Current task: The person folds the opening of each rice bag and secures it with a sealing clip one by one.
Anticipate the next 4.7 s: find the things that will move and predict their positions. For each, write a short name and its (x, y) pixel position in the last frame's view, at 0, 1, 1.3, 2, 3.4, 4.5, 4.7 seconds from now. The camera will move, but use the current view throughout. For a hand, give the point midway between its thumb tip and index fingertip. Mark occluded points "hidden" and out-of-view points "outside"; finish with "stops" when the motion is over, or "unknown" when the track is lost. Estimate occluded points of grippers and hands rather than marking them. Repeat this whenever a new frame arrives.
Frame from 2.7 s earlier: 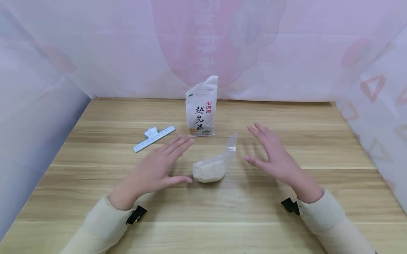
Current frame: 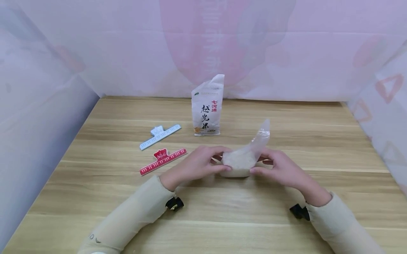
clear plastic bag of rice: (241, 160) (251, 159) (251, 159) (250, 158) (250, 155) stops
left hand: (227, 161) (240, 153) (242, 151) (240, 145) (236, 143) (233, 143) (233, 143)
right hand: (244, 164) (258, 151) (261, 138) (259, 139) (258, 135) (255, 128) (255, 128)

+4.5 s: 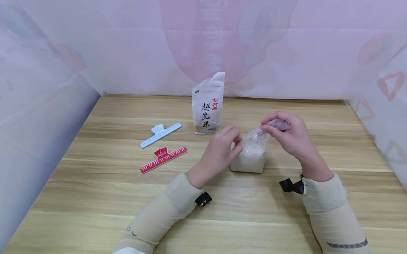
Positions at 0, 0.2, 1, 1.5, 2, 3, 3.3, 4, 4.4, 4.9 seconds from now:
left hand: (234, 142) (233, 142) (249, 133) (251, 132) (250, 133) (251, 133) (251, 133) (247, 138) (243, 140) (241, 142)
right hand: (256, 126) (256, 126) (257, 127) (257, 127) (263, 118) (253, 130) (252, 131) stops

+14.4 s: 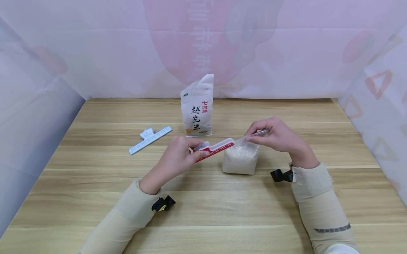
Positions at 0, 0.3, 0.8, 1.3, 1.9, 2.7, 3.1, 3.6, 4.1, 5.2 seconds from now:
red sealing clip: (209, 151) (211, 150) (212, 149) (216, 148) (216, 147) (221, 146) (224, 146) (227, 145) (228, 145) (239, 141)
left hand: (204, 151) (206, 151) (207, 152) (211, 149) (211, 148) (216, 147) (219, 147) (222, 148) (223, 147) (234, 142)
right hand: (241, 141) (241, 141) (241, 141) (241, 142) (253, 139) (251, 140) (252, 141) (252, 142) stops

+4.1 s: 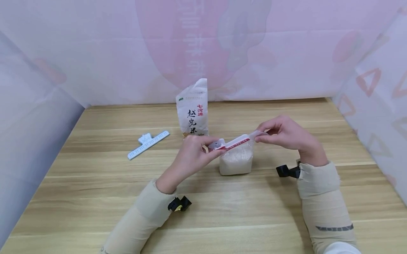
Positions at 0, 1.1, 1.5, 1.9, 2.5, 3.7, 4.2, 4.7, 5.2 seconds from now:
clear plastic bag of rice: (237, 157) (236, 157) (234, 157) (234, 157) (234, 158) (235, 160) (240, 154) (245, 145) (248, 139)
red sealing clip: (223, 146) (234, 142) (240, 139) (242, 139) (241, 141) (243, 141) (248, 135) (254, 125) (258, 117)
left hand: (218, 148) (228, 143) (235, 141) (236, 140) (224, 146) (217, 163) (222, 158) (228, 149) (231, 141)
right hand: (251, 140) (250, 143) (246, 143) (247, 143) (252, 145) (240, 161) (244, 156) (248, 148) (250, 141)

